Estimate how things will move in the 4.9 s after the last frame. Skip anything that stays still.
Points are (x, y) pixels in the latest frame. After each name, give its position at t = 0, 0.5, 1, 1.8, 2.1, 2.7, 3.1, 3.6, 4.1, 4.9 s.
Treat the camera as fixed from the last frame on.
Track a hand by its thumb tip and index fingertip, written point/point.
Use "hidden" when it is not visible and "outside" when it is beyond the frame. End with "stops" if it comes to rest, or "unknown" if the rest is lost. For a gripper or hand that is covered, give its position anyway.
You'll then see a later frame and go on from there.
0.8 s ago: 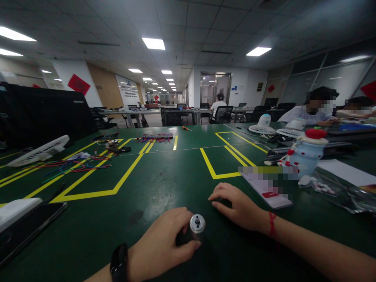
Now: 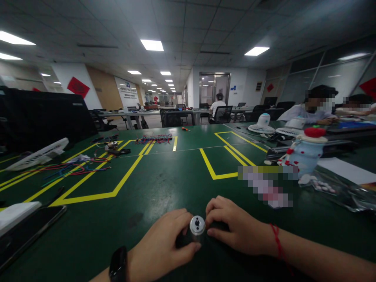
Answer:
small metal ring: (197, 221) (197, 223) (197, 223) (197, 223) (197, 223) (197, 223) (206, 224) (208, 234) (208, 234) (197, 219)
right hand: (211, 235)/(207, 232) (223, 181)/(220, 184) (212, 243)/(209, 229) (214, 203)/(206, 194) (227, 177)/(224, 177) (202, 222)/(199, 215) (208, 223)/(208, 223) (213, 223)/(211, 220) (215, 205)/(215, 205) (199, 222)/(196, 220)

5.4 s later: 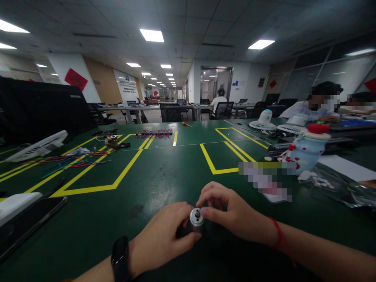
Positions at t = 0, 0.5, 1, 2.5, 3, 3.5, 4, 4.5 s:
small metal ring: (197, 215) (197, 215) hidden (204, 223) (200, 219) (196, 215) (196, 215) (208, 224)
right hand: (202, 211)/(198, 208) (212, 195)/(213, 197) (201, 218)/(196, 217) (208, 228)/(206, 224) (199, 220)/(195, 215) (221, 180)/(219, 183) (203, 211)/(199, 202) (211, 229)/(209, 225)

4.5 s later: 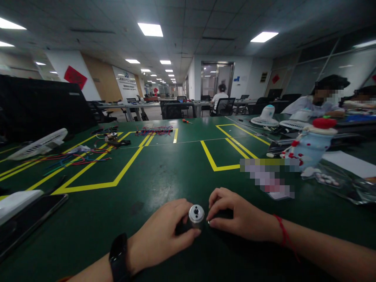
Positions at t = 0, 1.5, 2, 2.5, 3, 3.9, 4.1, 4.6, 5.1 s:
small metal ring: (209, 222) (196, 213) (197, 212) (197, 212) (206, 213) (208, 223) (205, 219) (195, 210) (196, 211)
right hand: (212, 227)/(210, 223) (197, 215)/(195, 212) (216, 189)/(212, 189) (205, 208)/(201, 203) (210, 214)/(206, 213) (217, 200)/(215, 196) (209, 230)/(207, 222) (196, 212)/(194, 209) (198, 215)/(191, 214)

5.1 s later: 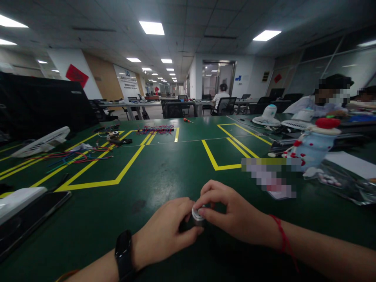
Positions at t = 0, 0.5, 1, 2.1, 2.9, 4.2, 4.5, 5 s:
small metal ring: (199, 209) (199, 210) (199, 210) (199, 210) (205, 203) (200, 207) (208, 205) (212, 224)
right hand: (201, 213)/(193, 212) (221, 181)/(217, 182) (216, 203)/(212, 203) (217, 197)/(215, 199) (209, 207)/(204, 205) (202, 211)/(200, 207) (209, 208)/(207, 206) (220, 191)/(216, 192)

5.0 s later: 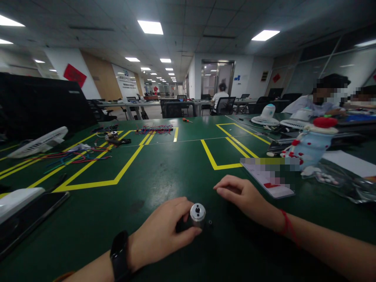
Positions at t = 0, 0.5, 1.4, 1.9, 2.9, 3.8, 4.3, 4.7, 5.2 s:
small metal ring: (210, 222) (210, 222) (210, 222) (210, 222) (210, 222) (197, 209) (199, 211) (199, 211) (201, 196)
right hand: (218, 190)/(214, 191) (215, 215)/(212, 206) (219, 180)/(216, 183) (208, 202)/(205, 195) (223, 180)/(219, 183) (199, 215)/(195, 209) (221, 173)/(220, 179) (221, 173)/(219, 180) (203, 198)/(202, 198)

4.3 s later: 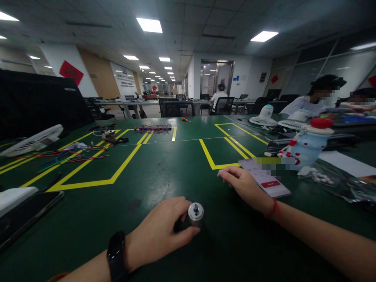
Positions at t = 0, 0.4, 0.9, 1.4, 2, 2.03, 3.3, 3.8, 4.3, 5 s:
small metal ring: (196, 210) (196, 210) (199, 195) (207, 222) (207, 222) (207, 222) (207, 222) (195, 209) (199, 199) (207, 222)
right hand: (218, 172)/(218, 178) (219, 173)/(216, 179) (200, 197)/(200, 197) (216, 188)/(212, 188) (212, 214)/(209, 204) (211, 218)/(208, 208) (217, 179)/(215, 180) (197, 206)/(195, 200) (201, 201)/(199, 200) (224, 170)/(221, 172)

